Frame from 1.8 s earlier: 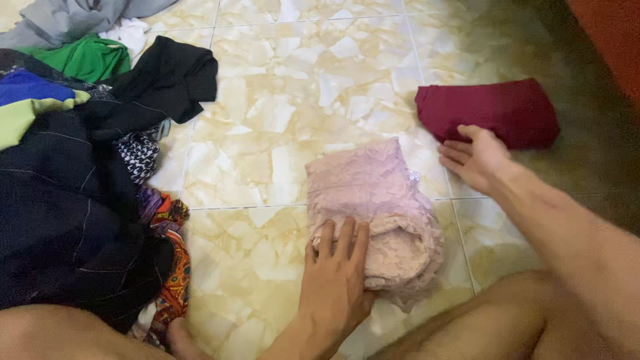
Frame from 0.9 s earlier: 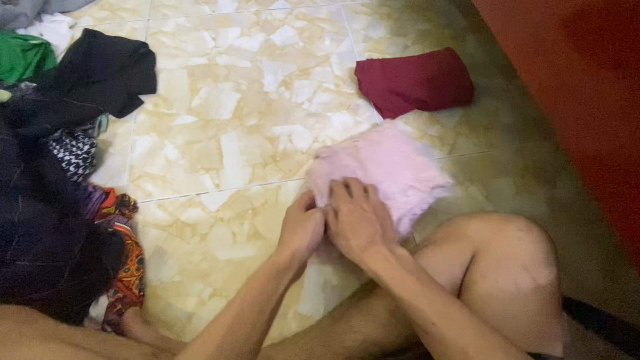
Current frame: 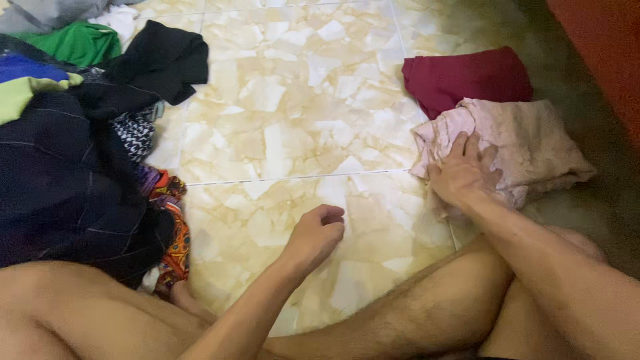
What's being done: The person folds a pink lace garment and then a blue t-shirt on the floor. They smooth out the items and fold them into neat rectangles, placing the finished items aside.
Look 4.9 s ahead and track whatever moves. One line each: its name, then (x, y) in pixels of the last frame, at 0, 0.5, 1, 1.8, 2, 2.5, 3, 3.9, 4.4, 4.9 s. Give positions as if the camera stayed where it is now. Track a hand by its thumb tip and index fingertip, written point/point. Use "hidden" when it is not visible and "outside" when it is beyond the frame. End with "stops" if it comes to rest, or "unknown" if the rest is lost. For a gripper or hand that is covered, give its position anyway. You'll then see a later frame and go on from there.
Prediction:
blue Mickey Mouse t-shirt: (22, 68) (22, 68) (22, 68) outside outside (281, 167) (294, 172) (311, 186) (319, 191) (352, 236)
left hand: (342, 237)/(343, 219) (220, 223)/(205, 207) (174, 221)/(159, 213) outside (78, 179)/(83, 181) (266, 252)/(253, 225) (263, 244)/(263, 232) (290, 249)/(290, 237) (320, 298)/(310, 267) (281, 259)/(282, 214)
right hand: (434, 174)/(466, 141) (352, 226)/(355, 191) (343, 249)/(344, 227) (93, 230)/(91, 204) (130, 178)/(152, 188) (429, 185)/(440, 199) (416, 189)/(408, 194) (439, 186)/(458, 173) (373, 212)/(362, 182) (403, 214)/(395, 199)

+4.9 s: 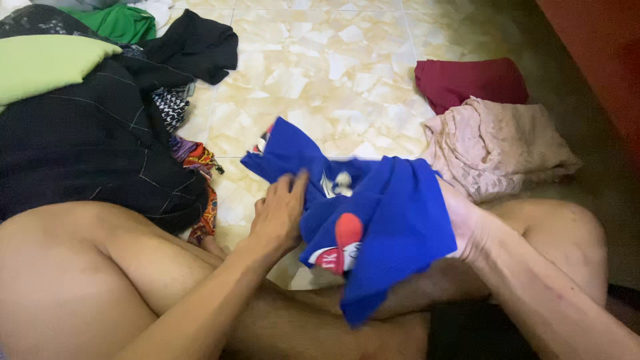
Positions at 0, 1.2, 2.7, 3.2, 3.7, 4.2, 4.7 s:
blue Mickey Mouse t-shirt: (365, 210) (323, 127) (317, 149) (306, 158) (311, 166) (324, 168) (328, 169)
left hand: (301, 224)/(304, 184) (191, 93)/(185, 94) (294, 203)/(261, 207) (278, 175)/(283, 168) (293, 187)/(297, 182) (235, 150)/(253, 159) (277, 200)/(260, 193)
right hand: (415, 187)/(407, 176) (458, 79)/(467, 78) (382, 213)/(377, 216) (388, 174)/(407, 177) (381, 186)/(384, 189) (409, 170)/(420, 186) (433, 153)/(437, 155)

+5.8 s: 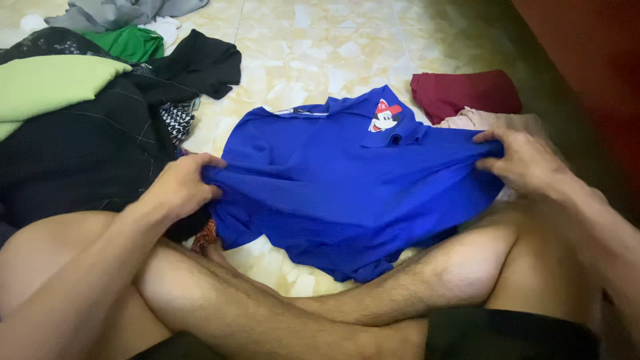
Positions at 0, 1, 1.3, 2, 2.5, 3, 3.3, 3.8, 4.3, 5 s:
blue Mickey Mouse t-shirt: (345, 180) (328, 143) (330, 146) (335, 147) (328, 148) (329, 146) (326, 138) (333, 144) stops
left hand: (218, 197)/(226, 166) (191, 78)/(161, 84) (254, 177)/(245, 188) (226, 172)/(217, 177) (243, 179)/(232, 194) (222, 167)/(221, 175) (209, 163)/(215, 166) (218, 150)/(222, 160) (222, 161)/(217, 171) (242, 172)/(231, 179)
right hand: (481, 168)/(474, 147) (480, 76)/(489, 86) (428, 165)/(442, 165) (473, 161)/(480, 166) (433, 184)/(442, 190) (422, 178)/(406, 213) (432, 129)/(431, 144) (439, 167)/(447, 171) (461, 143)/(453, 157) (446, 166)/(457, 177)

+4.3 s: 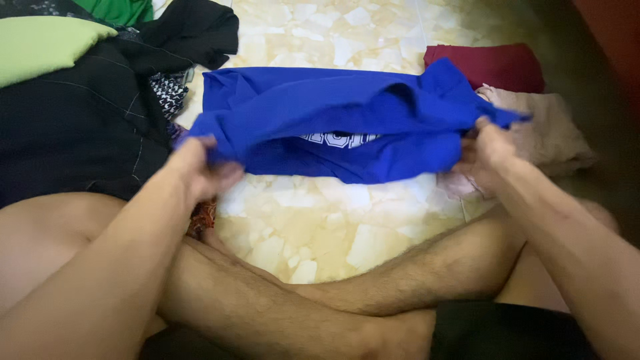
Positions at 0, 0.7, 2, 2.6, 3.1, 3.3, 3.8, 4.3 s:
blue Mickey Mouse t-shirt: (340, 120) (339, 125) (338, 143) (331, 147) (330, 148) (327, 143) (319, 141) (294, 146)
left hand: (216, 140)/(212, 150) (238, 152)/(227, 159) (273, 159)/(267, 163) (233, 174)/(209, 185) (272, 187)/(237, 196) (257, 184)/(222, 175) (187, 143)/(171, 159) (110, 135)/(128, 157)
right hand: (475, 124)/(465, 139) (458, 149)/(468, 161) (485, 154)/(483, 162) (463, 178)/(456, 181) (435, 176)/(439, 214) (420, 173)/(440, 191) (383, 172)/(399, 178) (362, 173)/(373, 176)

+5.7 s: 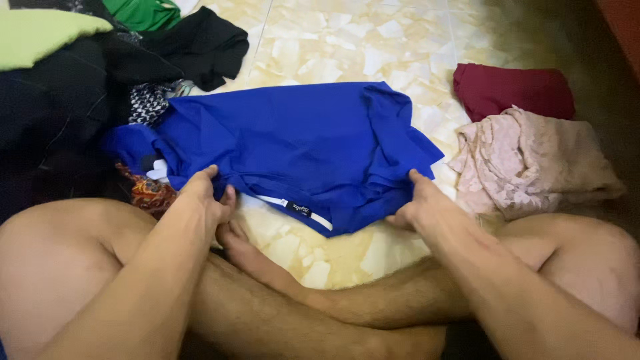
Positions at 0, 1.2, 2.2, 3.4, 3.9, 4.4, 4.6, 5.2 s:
blue Mickey Mouse t-shirt: (295, 152) (303, 161) (299, 199) (314, 220) (316, 222) (319, 234) (322, 236) (324, 156)
left hand: (218, 170)/(211, 191) (193, 178)/(195, 183) (183, 240)/(186, 224) (244, 260)/(217, 286) (223, 225)/(206, 211) (216, 184)/(212, 172) (215, 193)/(211, 170) (214, 122)/(195, 107)
right hand: (408, 166)/(414, 194) (444, 154)/(436, 155) (426, 167)/(414, 164) (452, 183)/(481, 184) (406, 172)/(422, 166) (424, 167)/(435, 142) (417, 181)/(416, 170) (421, 112)/(441, 88)

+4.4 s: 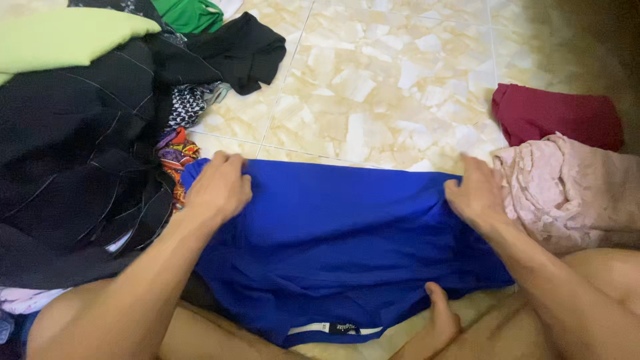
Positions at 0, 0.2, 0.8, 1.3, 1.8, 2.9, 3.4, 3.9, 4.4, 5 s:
blue Mickey Mouse t-shirt: (340, 245) (343, 246) (353, 168) (358, 169) (354, 171) (354, 175) stops
left hand: (246, 187)/(242, 174) (242, 194)/(240, 171) (249, 126)/(232, 110) (261, 211)/(233, 200) (265, 236)/(253, 230) (244, 192)/(228, 212) (266, 205)/(264, 195) (254, 204)/(251, 195) (235, 212)/(227, 219) (163, 191)/(155, 192)
right hand: (454, 187)/(467, 162) (444, 200)/(444, 189) (457, 132)/(480, 108) (482, 195)/(504, 196) (491, 189)/(498, 194) (505, 185)/(502, 191) (461, 195)/(460, 213) (527, 195)/(513, 198) (509, 202)/(509, 211) (359, 265)/(354, 227)

